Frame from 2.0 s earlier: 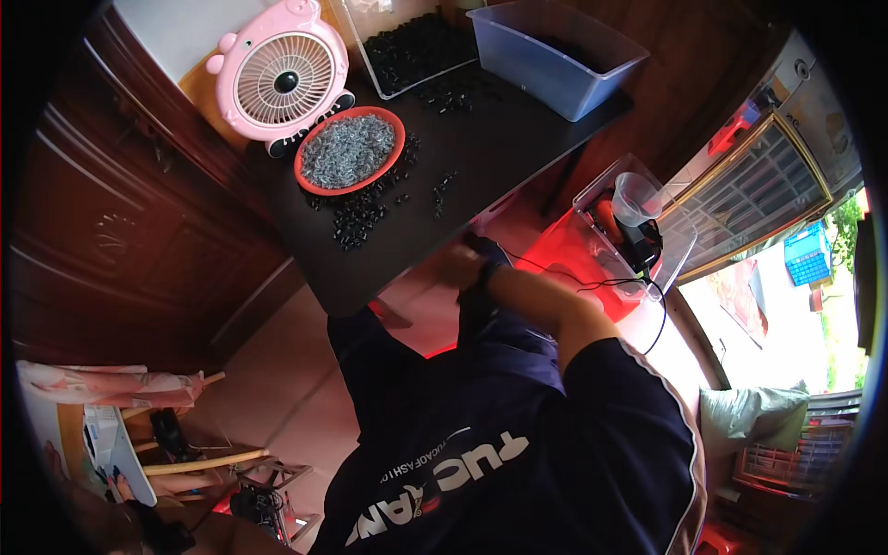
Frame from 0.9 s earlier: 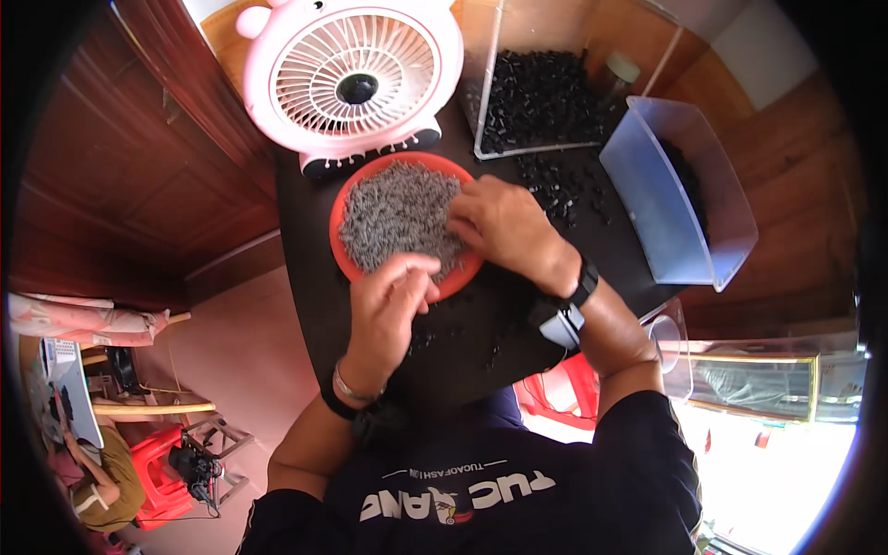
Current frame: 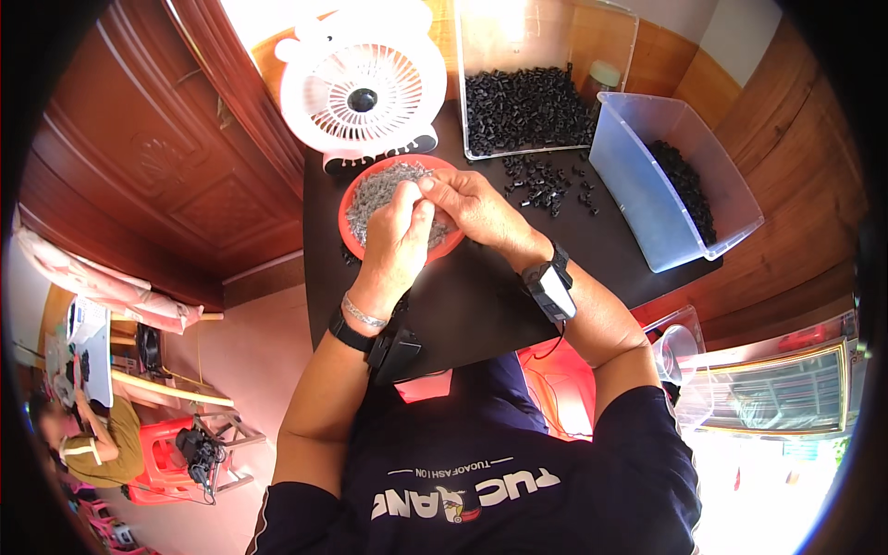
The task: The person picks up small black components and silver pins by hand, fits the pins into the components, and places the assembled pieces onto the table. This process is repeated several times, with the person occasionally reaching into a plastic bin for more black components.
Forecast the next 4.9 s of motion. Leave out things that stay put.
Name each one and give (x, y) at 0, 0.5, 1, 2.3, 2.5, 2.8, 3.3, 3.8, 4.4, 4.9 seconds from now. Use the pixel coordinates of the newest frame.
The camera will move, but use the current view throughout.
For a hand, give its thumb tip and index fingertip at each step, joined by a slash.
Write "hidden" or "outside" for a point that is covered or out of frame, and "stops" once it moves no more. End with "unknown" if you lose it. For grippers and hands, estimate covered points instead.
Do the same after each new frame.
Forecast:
left hand: (428, 200)/(423, 205) (411, 207)/(408, 217) (406, 209)/(407, 220) (316, 185)/(326, 182) (285, 209)/(296, 204) (320, 232)/(326, 229) (349, 226)/(350, 222) (309, 198)/(315, 192) (311, 201)/(316, 196) (387, 187)/(401, 195)
right hand: (422, 184)/(415, 200) (406, 204)/(415, 215) (414, 211)/(422, 213) (488, 276)/(489, 218) (487, 360)/(512, 282) unknown

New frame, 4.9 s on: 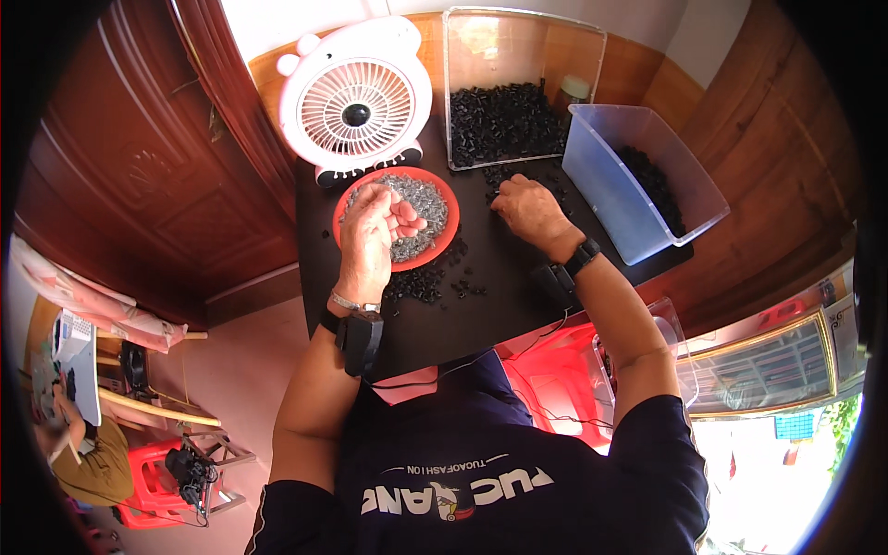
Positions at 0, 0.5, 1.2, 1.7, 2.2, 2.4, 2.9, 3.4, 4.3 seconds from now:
small black plastic component: hidden (496, 187) (389, 184) (398, 192) (410, 200) (411, 206) (409, 209) (389, 190) (390, 192)
left hand: (383, 191)/(396, 198) (385, 173)/(390, 182) (382, 184)/(400, 200) (391, 193)/(406, 206) (399, 194)/(414, 212) (403, 202)/(412, 219) (409, 209)/(417, 227) (381, 185)/(389, 206) (385, 189)/(396, 208)
right hand: (504, 209)/(502, 211) (506, 190)/(496, 185) (420, 195)/(417, 186) (412, 208)/(409, 204) (428, 188)/(418, 188) (421, 198)/(414, 196) (416, 207)/(410, 201) (504, 172)/(501, 166) (516, 186)/(512, 179)

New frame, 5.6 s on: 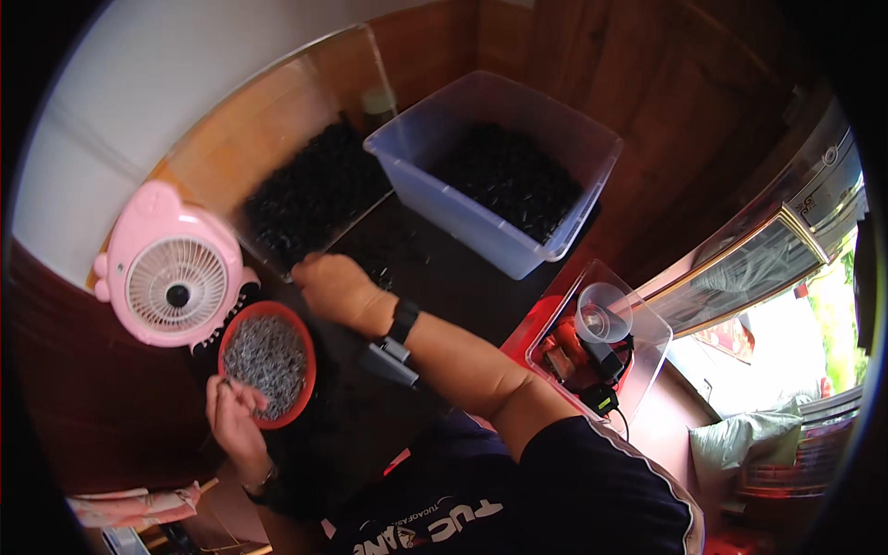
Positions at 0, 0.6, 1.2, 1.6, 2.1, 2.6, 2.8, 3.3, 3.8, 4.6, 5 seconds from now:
small black plastic component: (226, 380) (197, 379) (273, 401) (289, 421) (294, 419) (280, 414) (280, 411) (279, 407) (278, 403) (277, 405) hidden
small black plastic cap: hidden hidden (273, 381) (291, 423) (298, 418) (283, 412) (283, 410) (281, 406) (280, 402) hidden hidden
left hand: (223, 381)/(236, 378) (197, 381)/(213, 392) (263, 405)/(286, 401) (275, 423)/(300, 423) (284, 421)/(300, 423) (274, 415)/(287, 418) (274, 413)/(286, 418) (281, 398)/(285, 404) (268, 402)/(286, 410) stops
right hand: (312, 287)/(312, 283) (292, 301)/(290, 295) (279, 383)/(270, 374) (295, 425)/(292, 415) (304, 421)/(298, 413) (287, 417)/(280, 408) (286, 415)/(281, 408) (287, 403)/(286, 402) (283, 403)/(277, 400) stops

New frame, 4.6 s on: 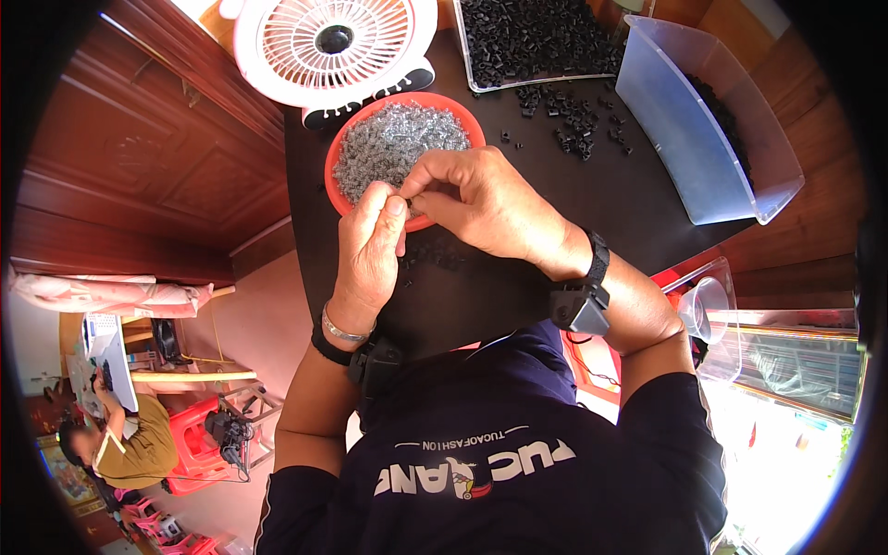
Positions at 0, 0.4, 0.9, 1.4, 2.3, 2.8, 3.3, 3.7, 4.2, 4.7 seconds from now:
left hand: (398, 194)/(401, 220) (403, 197)/(406, 221) (392, 188)/(410, 203) (400, 190)/(427, 192) (390, 200)/(419, 221) (386, 200)/(422, 217) (400, 190)/(419, 191) (403, 186)/(420, 191) (405, 184)/(419, 189) (368, 172)/(396, 181)
right hand: (420, 204)/(411, 200) (423, 203)/(413, 204) (409, 212)/(395, 189) (418, 205)/(402, 188) (406, 216)/(405, 182) (408, 220)/(410, 192) (736, 37)/(751, 32) (527, 107)/(526, 105) (536, 113)/(527, 111) (392, 190)/(372, 179)

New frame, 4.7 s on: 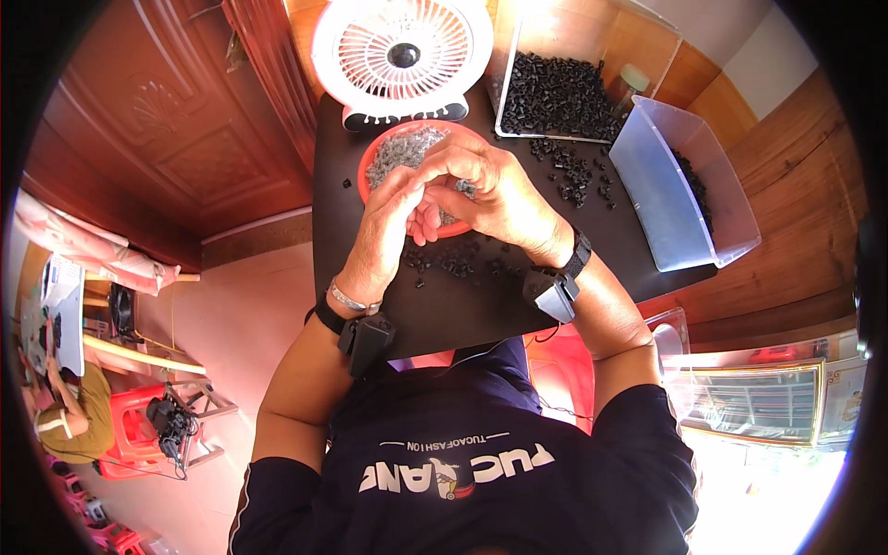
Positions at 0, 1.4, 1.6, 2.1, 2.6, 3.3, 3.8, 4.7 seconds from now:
small black plastic component: hidden (386, 167) (383, 168) (399, 173) (398, 174) (423, 185) (429, 197) hidden
left hand: (414, 176)/(432, 192) (376, 173)/(391, 173) (373, 173)/(387, 175) (392, 176)/(405, 178) (393, 177)/(407, 176) (419, 189)/(430, 193) (426, 200)/(432, 202) (434, 205)/(438, 202)
right hand: (432, 197)/(424, 182) (451, 197)/(454, 193) (445, 196)/(446, 192) (446, 175)/(450, 172) (437, 185)/(440, 178) (431, 182)/(426, 169) (427, 178)/(434, 205) (435, 173)/(444, 197)

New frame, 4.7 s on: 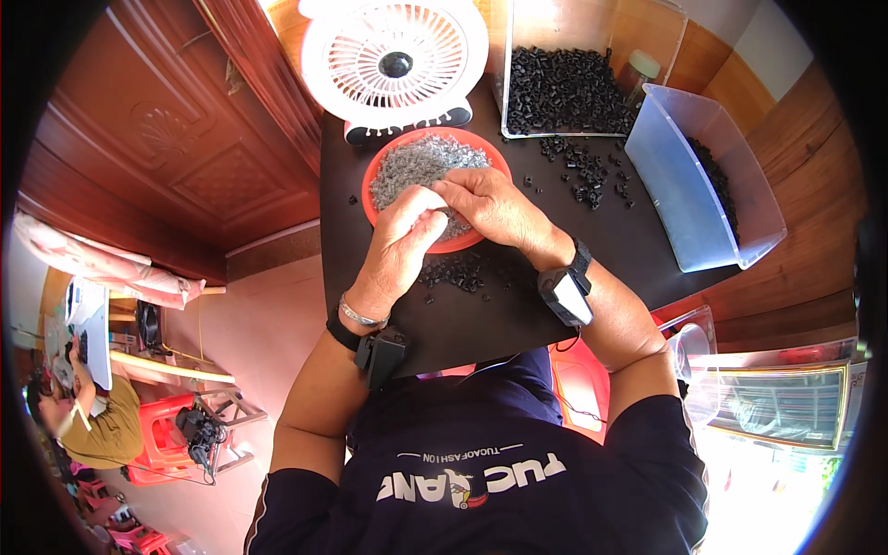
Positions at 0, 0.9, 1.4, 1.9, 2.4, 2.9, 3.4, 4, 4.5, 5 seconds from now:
small black plastic component: hidden (429, 203) (404, 192) (406, 192) (414, 196) (414, 195) (419, 198) (420, 198) (413, 194) (429, 198)
left hand: (437, 218)/(442, 214) (424, 203)/(434, 209) (393, 191)/(410, 199) (395, 191)/(410, 198) (400, 194)/(417, 200) (404, 193)/(417, 203) (405, 197)/(420, 206) (410, 197)/(423, 203) (403, 194)/(416, 202) (418, 196)/(433, 206)
right hand: (437, 184)/(449, 208) (438, 209)/(444, 211) (542, 127)/(544, 125) (523, 170)/(528, 167) (518, 156)/(509, 145) (543, 161)/(537, 161) (583, 137)/(581, 141) (552, 154)/(552, 154) (557, 157)/(557, 156) (458, 186)/(453, 179)

